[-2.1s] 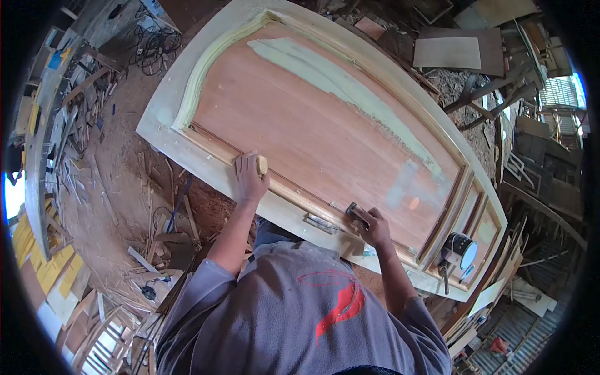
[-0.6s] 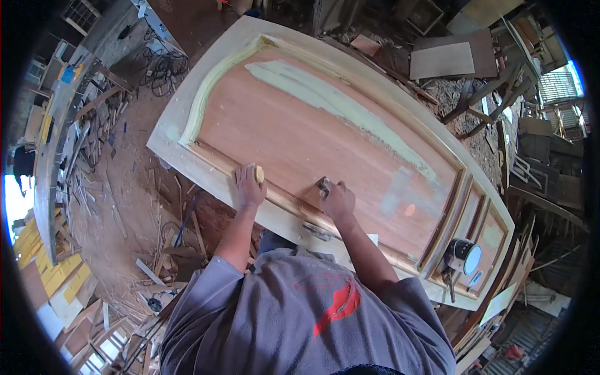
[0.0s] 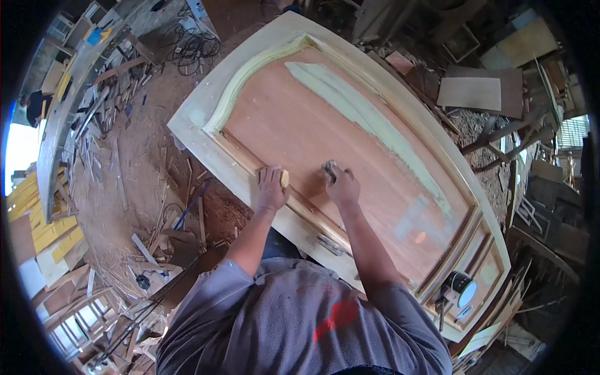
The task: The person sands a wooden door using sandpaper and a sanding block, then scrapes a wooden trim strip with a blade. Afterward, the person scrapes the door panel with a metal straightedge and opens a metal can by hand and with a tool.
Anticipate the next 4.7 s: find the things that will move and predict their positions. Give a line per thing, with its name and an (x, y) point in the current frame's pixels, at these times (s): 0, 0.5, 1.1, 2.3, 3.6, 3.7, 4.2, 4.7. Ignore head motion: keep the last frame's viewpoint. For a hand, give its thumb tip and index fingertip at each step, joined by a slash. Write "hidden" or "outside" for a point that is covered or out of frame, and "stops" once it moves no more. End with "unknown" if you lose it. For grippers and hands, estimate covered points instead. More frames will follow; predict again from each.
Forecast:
dark metal scraper blade: (331, 171) (286, 156) (254, 101) (252, 103) (262, 70) (259, 74) (282, 66) (297, 54)
small tan wooden block: (284, 179) (279, 176) (250, 151) stops
left hand: (286, 184)/(280, 169) (279, 181)/(275, 165) (251, 154)/(250, 144) (251, 149)/(249, 142) stops
right hand: (328, 175)/(332, 164) (285, 162)/(287, 150) (252, 105)/(259, 98) (250, 104)/(255, 99) (258, 73)/(263, 72) (258, 71)/(263, 70) (279, 64)/(284, 65) (297, 50)/(303, 51)

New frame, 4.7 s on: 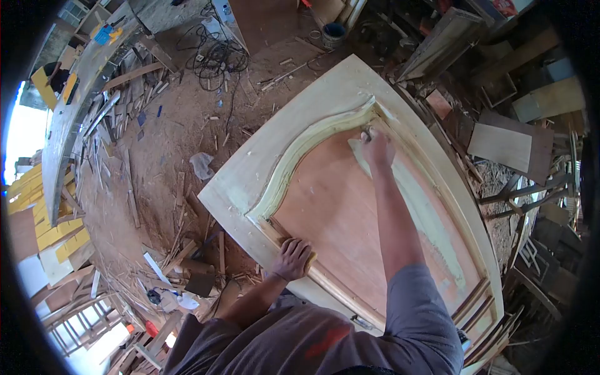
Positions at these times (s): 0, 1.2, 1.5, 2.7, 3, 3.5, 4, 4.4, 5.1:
dark metal scraper blade: (366, 134) (370, 135) (369, 134) (302, 178) (300, 181) (306, 213) (309, 225) (300, 228) (297, 221)
right hand: (368, 130)/(372, 131) (368, 131)/(372, 131) (366, 132)/(371, 131) (300, 186)/(305, 175) (299, 191)/(305, 178) (306, 222)/(310, 209) (306, 228)/(309, 216) (297, 230)/(300, 216) (294, 225)/(299, 212)

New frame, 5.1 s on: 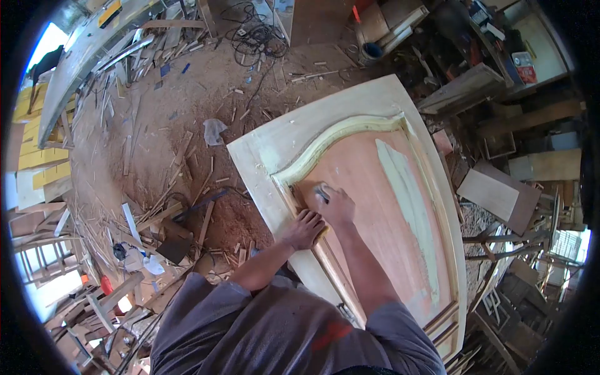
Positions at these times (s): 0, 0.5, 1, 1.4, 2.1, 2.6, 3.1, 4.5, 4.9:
dark metal scraper blade: (322, 192) (327, 171) (361, 206) (336, 235) (375, 338) (380, 357) (379, 368) hidden (381, 366)
small tan wooden block: (322, 232) (323, 232) (324, 231) (322, 233) (331, 260) (368, 330) (381, 334) (356, 318) (343, 271)
pale square sandpaper piece: hidden hidden hidden (369, 331) (369, 331) (369, 331) (369, 331) (388, 328) (401, 315)
left hand: (321, 232)/(322, 222) (321, 233)/(324, 224) (320, 235)/(322, 224) (320, 237)/(325, 225) (327, 263)/(338, 256) (365, 335)/(371, 326) (378, 342)/(380, 331) (365, 319)/(360, 317) (350, 271)/(346, 267)
right hand: (320, 194)/(325, 185) (324, 172)/(331, 165) (355, 203)/(361, 199) (335, 246)/(347, 237) (376, 342)/(377, 342) (381, 360)/(379, 361) (381, 370)/(382, 370) (390, 340)/(388, 336) (402, 329)/(398, 323)

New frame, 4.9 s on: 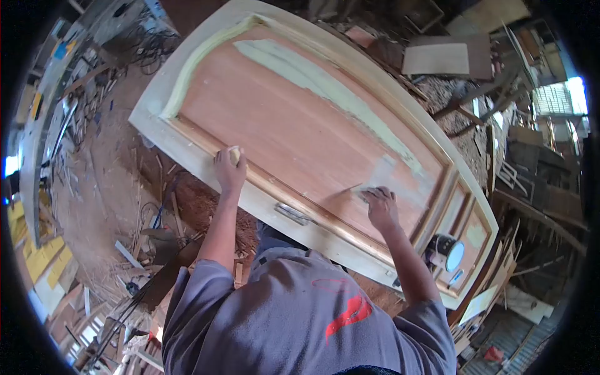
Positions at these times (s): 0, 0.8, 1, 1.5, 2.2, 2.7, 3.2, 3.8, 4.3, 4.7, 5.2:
small tan wooden block: (235, 155) (237, 150) (238, 150) (239, 150) (241, 151) (241, 149) (237, 152) (230, 150) (363, 262) (399, 270) (399, 270)
pale square sandpaper piece: (364, 191) (271, 126) (287, 151) (283, 99) (227, 111) (177, 111) (251, 141) (394, 250) (401, 293) (412, 303) (412, 306)
left hand: (243, 152)/(236, 149) (235, 149)/(230, 140) (235, 150)/(229, 140) (236, 149)/(230, 140) (236, 150)/(228, 141) (235, 150)/(228, 142) (234, 152)/(225, 144) (244, 153)/(236, 151) (378, 279)/(373, 266) (402, 285)/(407, 273) (405, 228)/(408, 208)
right hand: (373, 207)/(363, 201) (281, 135)/(276, 134) (296, 158)/(292, 156) (285, 102)/(281, 102) (226, 106)/(226, 107) (178, 99)/(179, 100) (254, 144)/(259, 142) (394, 256)/(391, 252) (406, 303)/(406, 299) (415, 311)/(417, 306) (417, 311)/(417, 307)

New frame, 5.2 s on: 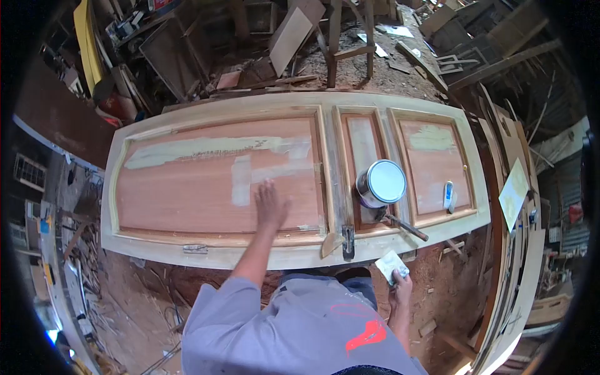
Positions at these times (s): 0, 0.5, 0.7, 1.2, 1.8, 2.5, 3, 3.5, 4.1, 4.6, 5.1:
pale square sandpaper piece: (392, 267) (394, 250) (402, 243) (397, 227) (405, 214) stops
long flat gray-green strip: hidden hidden hidden hidden (507, 255) (507, 255) (507, 255) (507, 252) (527, 235) (501, 244) (487, 265)
left hand: (293, 201)/(275, 182) (292, 158)/(273, 142) (302, 176)/(285, 159) (327, 220)/(310, 205) (318, 217)/(307, 205) (469, 257)/(467, 256) (486, 263)/(483, 260) (477, 268)/(473, 264) (487, 266)/(484, 261) (532, 247)/(530, 241) (518, 281)/(515, 276)
right hand: (395, 271)/(395, 266) (399, 250)/(398, 247) (408, 241)/(406, 242) (409, 227)/(411, 215) (455, 258)/(454, 258) (510, 259)/(510, 259) (515, 230)/(511, 229) (521, 256)/(521, 255) (536, 255)/(534, 254) (526, 258)/(522, 259) (521, 282)/(518, 280)

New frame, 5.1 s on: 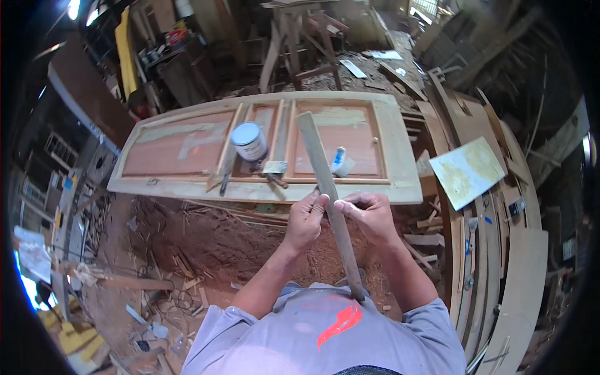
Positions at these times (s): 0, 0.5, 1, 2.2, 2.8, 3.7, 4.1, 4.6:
dark metal scraper blade: (224, 185) (224, 185) (224, 185) (147, 168) (127, 185) (116, 160) (112, 150) (122, 104)
long flat gray-green strip: (333, 206) (236, 232) (170, 252) (119, 188) (115, 175) (129, 161) (126, 157) (146, 139)
left hand: (327, 198)/(334, 198) (201, 237)/(209, 228) (138, 239)/(141, 231) (94, 175)/(97, 172) (91, 164)/(95, 164) (103, 155)/(107, 152) (103, 153)/(105, 148) (116, 148)/(117, 143)
right hand: (339, 205)/(337, 203) (170, 202)/(176, 201) (206, 256)/(212, 255) (137, 173)/(141, 164) (120, 188)/(119, 177) (108, 165)/(110, 154) (105, 154)/(107, 143) (115, 110)/(120, 100)

